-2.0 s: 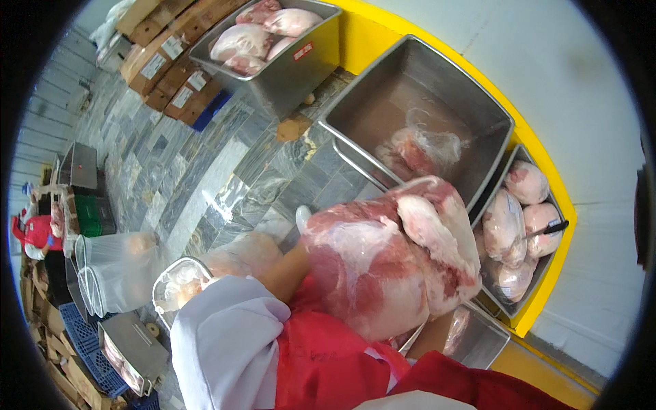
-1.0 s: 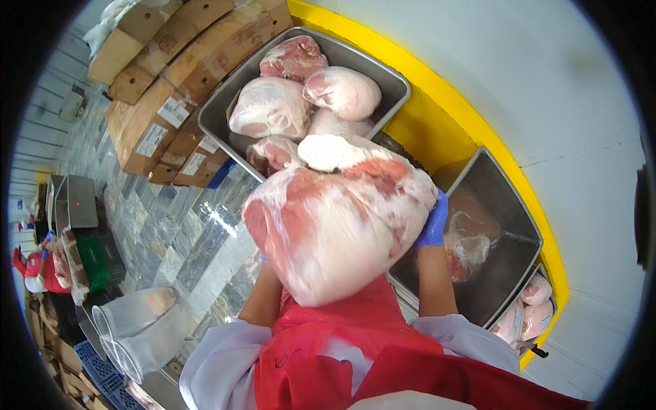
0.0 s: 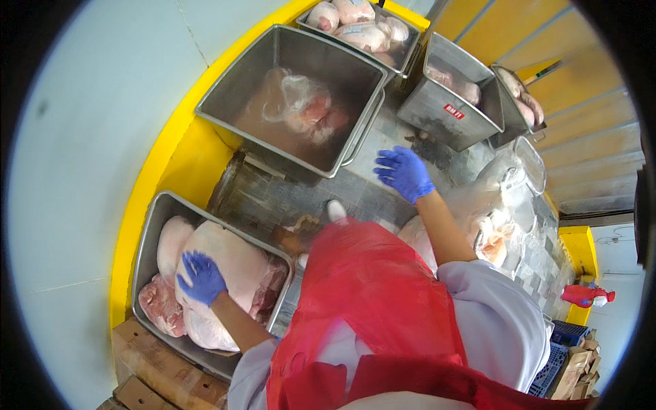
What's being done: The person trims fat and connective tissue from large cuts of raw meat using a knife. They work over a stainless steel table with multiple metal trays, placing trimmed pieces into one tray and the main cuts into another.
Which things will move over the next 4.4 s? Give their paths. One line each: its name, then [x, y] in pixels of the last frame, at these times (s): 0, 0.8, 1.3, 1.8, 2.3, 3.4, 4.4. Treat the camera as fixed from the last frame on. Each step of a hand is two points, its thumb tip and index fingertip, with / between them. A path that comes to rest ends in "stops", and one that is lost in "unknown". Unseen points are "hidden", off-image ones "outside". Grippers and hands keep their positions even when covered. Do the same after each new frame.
clear plastic wrapper: [297, 97] [297, 97] [297, 97] [298, 107] [293, 112] [333, 81] [372, 79]
plastic-wrapped raw pork leg: [319, 117] [319, 117] [319, 117] [319, 117] [324, 131] [295, 139] [295, 139]
left hand: [177, 274]/[183, 253] [296, 149]/[305, 146] [340, 118]/[323, 113] [340, 117]/[336, 117] [315, 131]/[311, 132] [370, 79]/[373, 90] [356, 107]/[347, 102]
right hand: [396, 148]/[379, 154] [464, 138]/[452, 138] [460, 155]/[454, 158] [476, 149]/[471, 156] [474, 140]/[468, 144] [427, 116]/[426, 117] [407, 34]/[413, 40]

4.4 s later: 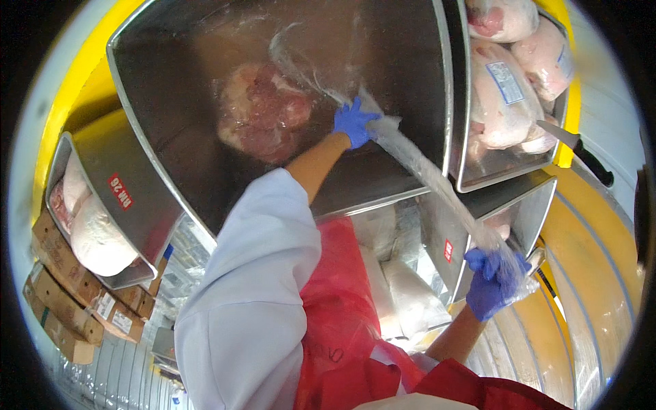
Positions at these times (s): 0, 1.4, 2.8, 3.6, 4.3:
clear plastic wrapper: [415, 162] [438, 186] [417, 289] [388, 342] hidden
left hand: [374, 131]/[373, 111] [401, 186]/[381, 126] [457, 328]/[460, 329] [458, 347]/[463, 346] [245, 145]/[235, 135]
right hand: [509, 261]/[497, 268] [478, 212]/[493, 196] [432, 315]/[463, 306] [383, 357]/[391, 356] [425, 276]/[437, 255]

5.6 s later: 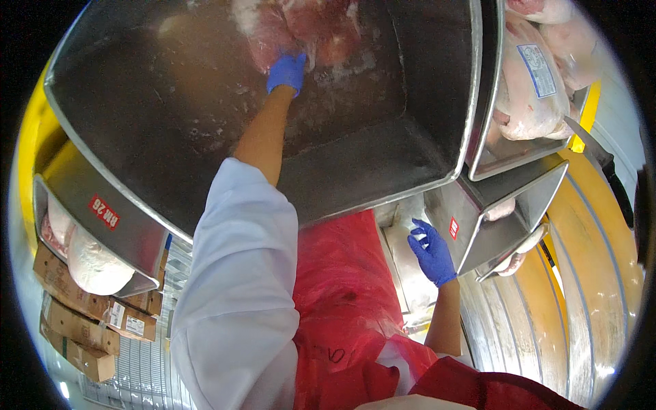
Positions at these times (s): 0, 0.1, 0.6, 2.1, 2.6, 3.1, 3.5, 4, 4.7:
plastic-wrapped raw pork leg: [299, 31] [297, 30] [315, 61] [315, 89] [304, 97] [297, 109] [283, 93] [280, 96] [279, 118]
left hand: [298, 54]/[292, 58] [298, 66]/[294, 66] [295, 60]/[293, 60] [278, 29]/[276, 30] [300, 52]/[293, 55] [326, 166]/[313, 165] [258, 87]/[240, 86] [214, 76]/[211, 75] [251, 130]/[255, 132]
right hand: [409, 240]/[414, 221] [409, 238]/[416, 219] [415, 237]/[422, 215] [428, 160]/[453, 157] [428, 157]/[451, 156] [428, 153]/[450, 152] [373, 143]/[389, 127] [367, 168]/[380, 153] [364, 151]/[379, 139]

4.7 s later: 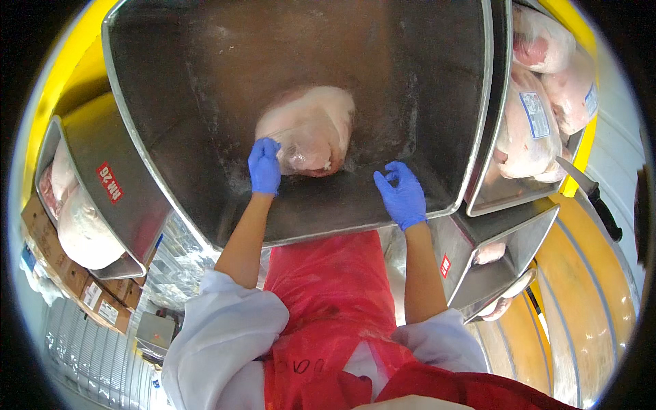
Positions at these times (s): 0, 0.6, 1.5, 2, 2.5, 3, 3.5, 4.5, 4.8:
plastic-wrapped raw pork leg: [308, 130] [304, 123] [320, 119] [317, 119] [312, 104] [309, 102] [307, 84] [317, 136] [329, 142]
left hand: [273, 140]/[277, 143] [329, 168]/[323, 170] [310, 146]/[311, 139] [322, 144]/[317, 139] [282, 101]/[272, 109] [277, 129]/[272, 135] [280, 90]/[269, 96] [325, 184]/[315, 184] [346, 207]/[334, 207]
right hand: [375, 176]/[389, 168] [332, 157]/[333, 143] [309, 152]/[308, 152] [365, 125]/[368, 107] [349, 74]/[350, 76] [356, 141]/[363, 142] [351, 89]/[351, 90] [360, 156]/[361, 154] [360, 175]/[363, 164]

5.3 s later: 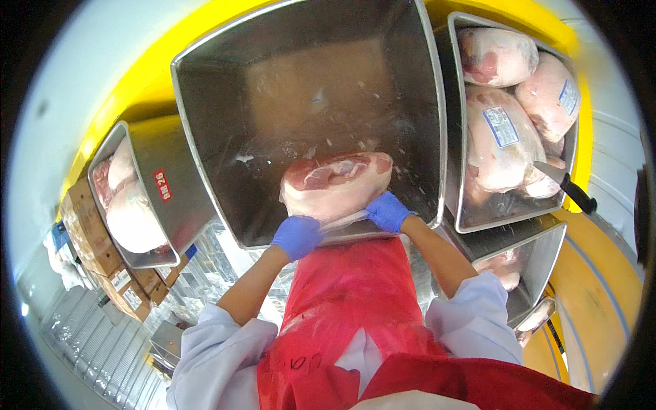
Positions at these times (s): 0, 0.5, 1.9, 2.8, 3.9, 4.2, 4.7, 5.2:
plastic-wrapped raw pork leg: [336, 188] [345, 205] [424, 353] [483, 366] [534, 228] [528, 223] [509, 203] [507, 203]
black-handled knife: [566, 184] [566, 184] [566, 184] [566, 184] [566, 184] [566, 184] [563, 151] hidden
left hand: [325, 233]/[312, 233] [325, 252]/[311, 249] [379, 383]/[355, 364] [466, 373]/[476, 362] [511, 236]/[498, 230] [510, 211]/[505, 199] [567, 108]/[557, 89] unknown
right hand: [368, 215]/[374, 216] [381, 241]/[391, 241] [453, 347]/[450, 334] [478, 370]/[471, 372] [538, 251]/[543, 254] [546, 233]/[549, 231] [520, 235]/[520, 233] [520, 236]/[522, 239]

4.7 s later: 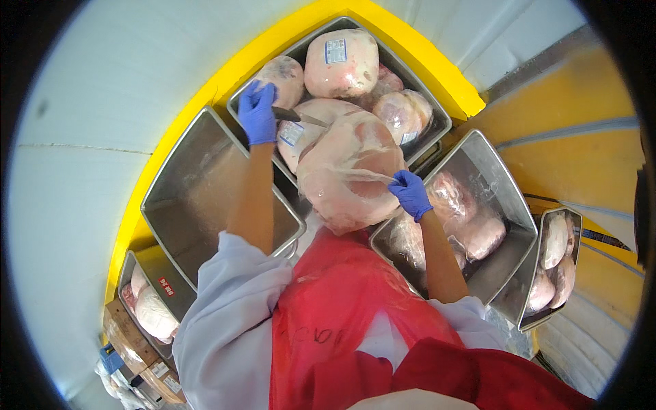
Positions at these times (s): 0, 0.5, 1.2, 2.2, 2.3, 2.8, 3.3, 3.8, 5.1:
black-handled knife: [282, 113] outside [318, 31] stops
left hand: [265, 90]/[257, 89] outside/[211, 2] [322, 87]/[312, 80] [301, 136]/[296, 140] [302, 137]/[296, 142] [326, 136]/[316, 135] [333, 130]/[332, 133] [304, 101]/[305, 109] [346, 109]/[341, 116]
right hand: [391, 185]/[394, 183] [394, 186]/[402, 186] [376, 147]/[383, 148] [364, 127]/[368, 127] [365, 120]/[371, 127] [371, 94]/[380, 102] [359, 134]/[364, 113] [338, 126]/[339, 128] [351, 123]/[353, 128]

